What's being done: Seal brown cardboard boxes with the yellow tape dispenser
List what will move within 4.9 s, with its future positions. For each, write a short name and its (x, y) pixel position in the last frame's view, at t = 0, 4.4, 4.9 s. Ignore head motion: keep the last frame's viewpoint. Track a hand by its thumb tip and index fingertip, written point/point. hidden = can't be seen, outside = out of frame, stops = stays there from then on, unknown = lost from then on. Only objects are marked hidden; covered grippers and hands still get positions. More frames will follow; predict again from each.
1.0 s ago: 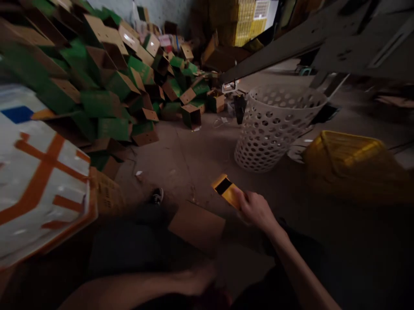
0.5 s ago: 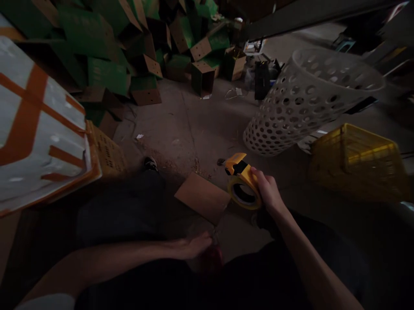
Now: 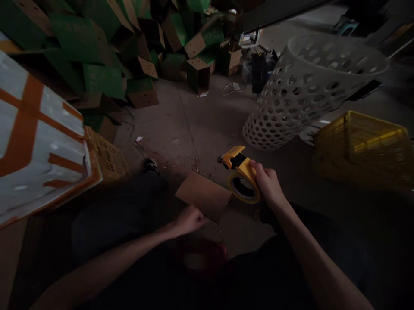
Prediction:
left hand: (201, 216)/(195, 221) outside/(40, 287) unknown

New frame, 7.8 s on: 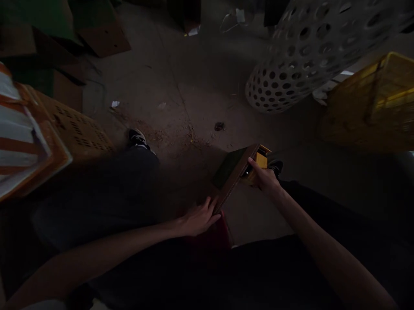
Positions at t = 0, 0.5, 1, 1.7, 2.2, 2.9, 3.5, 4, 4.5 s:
yellow tape dispenser: hidden (255, 165) (271, 179) (258, 175) (257, 189) (241, 179) (234, 179) (239, 180) hidden
brown and green cardboard box: (233, 175) (230, 175) (224, 182) (222, 185) (220, 174) (216, 172) (220, 174) stops
left hand: (218, 217)/(220, 200) (210, 208)/(208, 200) (191, 177)/(190, 183) (200, 179)/(196, 176) (193, 167)/(197, 158) (199, 153)/(199, 148) (198, 156)/(198, 157) (205, 170)/(206, 173) (213, 174)/(205, 173)

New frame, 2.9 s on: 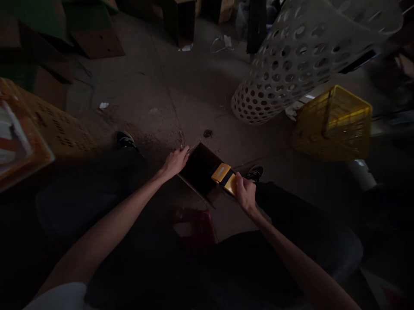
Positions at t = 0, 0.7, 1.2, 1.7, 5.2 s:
yellow tape dispenser: (226, 178) (219, 179) (224, 180) hidden (218, 168)
left hand: (189, 155)/(189, 150) (188, 158)/(187, 159) (194, 171)/(194, 175) (201, 175)/(193, 174) (195, 158)/(190, 156)
right hand: (239, 173)/(239, 187) (232, 175)/(229, 188) (237, 176)/(235, 189) unknown

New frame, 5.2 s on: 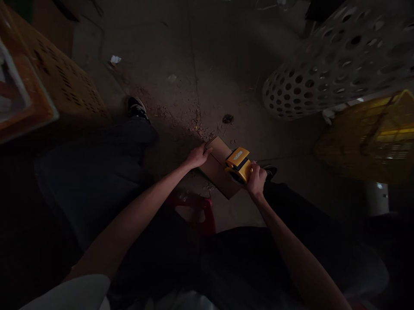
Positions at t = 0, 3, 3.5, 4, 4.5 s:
yellow tape dispenser: (239, 165) (219, 153) (221, 156) stops
right hand: (254, 159)/(252, 173) (230, 148)/(230, 160) (232, 152)/(231, 166) (232, 153)/(232, 166) (234, 154)/(235, 167)

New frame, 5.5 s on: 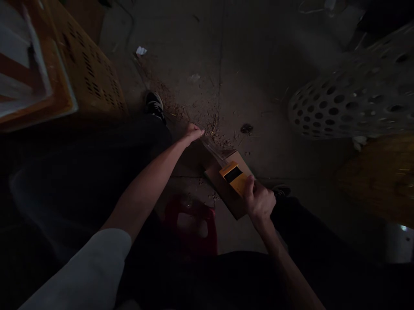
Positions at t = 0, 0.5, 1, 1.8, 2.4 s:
left hand: (204, 132)/(202, 135) (212, 148)/(209, 151) (217, 154)/(212, 157) (216, 153)/(213, 156) (217, 154)/(215, 155)

